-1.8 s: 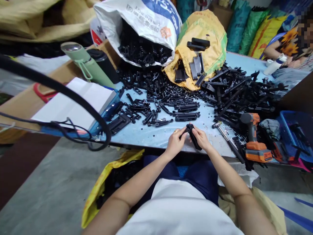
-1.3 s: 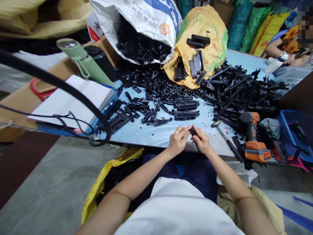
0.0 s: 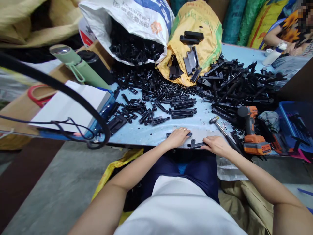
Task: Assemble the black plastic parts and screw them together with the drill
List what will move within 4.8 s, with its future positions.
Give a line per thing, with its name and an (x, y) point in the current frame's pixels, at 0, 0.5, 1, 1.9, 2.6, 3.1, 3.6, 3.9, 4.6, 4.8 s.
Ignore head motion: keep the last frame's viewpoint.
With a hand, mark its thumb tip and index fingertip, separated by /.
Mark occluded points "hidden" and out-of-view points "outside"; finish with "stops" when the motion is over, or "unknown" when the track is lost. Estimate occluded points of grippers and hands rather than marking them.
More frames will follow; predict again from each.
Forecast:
black slotted plastic bar: (179, 134) (177, 135) (176, 135) (185, 132) stops
long black forked plastic arm: (202, 144) (197, 141) (197, 138) (204, 139) stops
left hand: (188, 137)/(190, 133) (191, 147)/(189, 134) (191, 145)/(188, 137) (177, 97)/(180, 95) (166, 127)/(170, 130) (174, 128)/(177, 127) (174, 129)/(178, 126) (173, 129)/(179, 126) (182, 138)/(186, 133) (191, 143)/(189, 133)
right hand: (200, 147)/(205, 144) (194, 144)/(198, 141) (195, 141)/(198, 137) (194, 94)/(191, 94) (205, 108)/(203, 107) (206, 115)/(203, 113) (198, 122)/(199, 120) (196, 130)/(197, 130) (196, 142)/(194, 133) (196, 141)/(194, 132)

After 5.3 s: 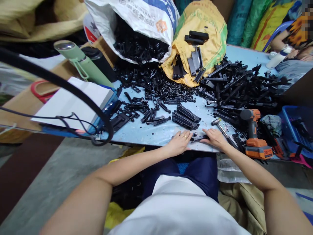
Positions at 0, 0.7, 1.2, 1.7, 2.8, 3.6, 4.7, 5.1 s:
black slotted plastic bar: (186, 135) (191, 189) (185, 131) (187, 124) stops
long black forked plastic arm: (203, 137) (210, 196) (191, 135) hidden hidden hidden hidden hidden
black slotted plastic bar: (199, 76) (199, 76) (199, 76) (201, 71) (193, 136) (200, 134) (189, 135) (188, 136)
short black plastic link: hidden hidden hidden hidden (167, 119) (190, 133) (184, 145) (181, 150)
long black forked plastic arm: hidden hidden hidden hidden hidden hidden (242, 81) (205, 129)
left hand: (192, 146)/(193, 134) (180, 183)/(197, 183) (193, 140)/(194, 133) (179, 104)/(177, 99) (173, 118)/(169, 114) (190, 135)/(193, 129) (186, 136)/(191, 131) (194, 124)/(194, 125)
right hand: (200, 140)/(202, 134) (215, 198)/(195, 172) (188, 116)/(188, 107) (194, 78)/(200, 77) (192, 146)/(191, 139) (195, 138)/(192, 126) (231, 88)/(227, 93) (206, 136)/(205, 137)

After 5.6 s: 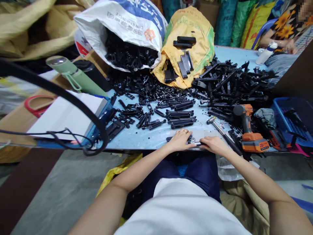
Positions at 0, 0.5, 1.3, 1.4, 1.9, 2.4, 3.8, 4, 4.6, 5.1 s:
small metal hammer with black grip: (224, 134) (224, 134) (224, 134) (224, 134) (224, 134) (224, 134) (204, 148) (217, 139) (224, 134) (224, 134)
black slotted plastic bar: (179, 138) (176, 138) (177, 138) (178, 137) (180, 136) (177, 133) (174, 134) (174, 134) (175, 136) (176, 137)
long black forked plastic arm: (201, 144) (196, 143) (196, 141) (197, 140) (202, 133) (195, 131) (199, 136) (198, 136) (191, 138) (195, 139)
left hand: (195, 145)/(192, 134) (190, 148)/(188, 135) (191, 148)/(191, 136) (193, 145)/(191, 139) (176, 151)/(177, 147) (171, 130)/(176, 126) (207, 157)/(204, 136) (207, 155)/(203, 136) (184, 143)/(180, 130) (190, 144)/(188, 132)
right hand: (200, 146)/(201, 144) (195, 145)/(197, 143) (195, 144)/(198, 141) (196, 144)/(198, 140) (199, 133)/(202, 135) (191, 131)/(194, 133) (206, 146)/(209, 155) (215, 139)/(216, 146) (193, 136)/(193, 136) (193, 141)/(197, 139)

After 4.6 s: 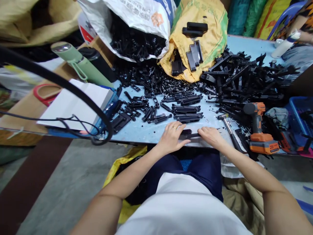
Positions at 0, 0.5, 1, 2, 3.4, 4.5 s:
black slotted plastic bar: (180, 133) (181, 133) (189, 132) (189, 131) (188, 134) (191, 141)
long black forked plastic arm: (196, 136) (200, 137) (208, 138) (210, 139) (210, 139) (207, 147)
left hand: (190, 141)/(186, 128) (196, 142)/(194, 129) (165, 98)/(164, 96) (173, 126)/(174, 129) (186, 138)/(182, 141) (192, 135)/(185, 138)
right hand: (199, 134)/(199, 133) (199, 139)/(203, 137) (203, 132)/(203, 130) (203, 110)/(202, 109) (180, 131)/(173, 127) (206, 151)/(214, 147)

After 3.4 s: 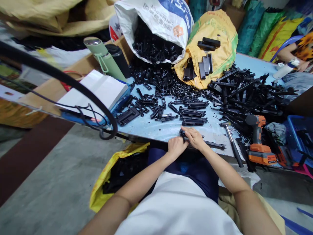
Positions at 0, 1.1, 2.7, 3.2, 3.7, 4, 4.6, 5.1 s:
black slotted plastic bar: (192, 136) (193, 142) (192, 129) (192, 129) (192, 129) (194, 127) (190, 122) (190, 122)
long black forked plastic arm: (212, 144) (209, 150) (195, 126) (195, 126) (195, 126) (198, 126) hidden hidden
black slotted plastic bar: hidden hidden hidden hidden hidden hidden (190, 68) (193, 80)
left hand: (189, 139)/(184, 142) (196, 137)/(189, 140) (188, 153)/(189, 152) unknown
right hand: (185, 132)/(179, 127) (209, 153)/(215, 151) unknown

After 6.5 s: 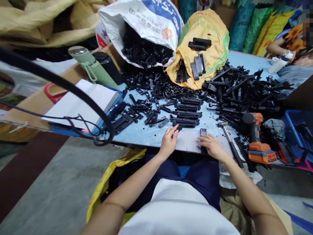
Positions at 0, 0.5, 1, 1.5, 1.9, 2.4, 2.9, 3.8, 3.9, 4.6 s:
black slotted plastic bar: (203, 140) (198, 140) (197, 138) (197, 143) (191, 139) (189, 141) (185, 140) (192, 141) stops
short black plastic link: (177, 129) (190, 136) (192, 136) (189, 143) (186, 150) stops
long black forked plastic arm: hidden hidden hidden (209, 100) (202, 130) (211, 147) (205, 148) (207, 148) (209, 147) (209, 147)
left hand: (177, 130)/(180, 124) (192, 137)/(194, 131) (191, 137)/(195, 129) (192, 141)/(198, 138) (187, 121)/(189, 121) (189, 142)/(193, 138) (199, 152)/(196, 140) (215, 119)/(217, 120) (214, 119)/(216, 121) (176, 134)/(178, 131)
right hand: (202, 145)/(196, 143) (199, 132)/(193, 126) (194, 139)/(190, 127) (214, 102)/(211, 98) (212, 127)/(214, 125) (209, 149)/(209, 146) (202, 149)/(206, 148) (213, 144)/(211, 142) (225, 138)/(221, 136) (213, 133)/(212, 131)

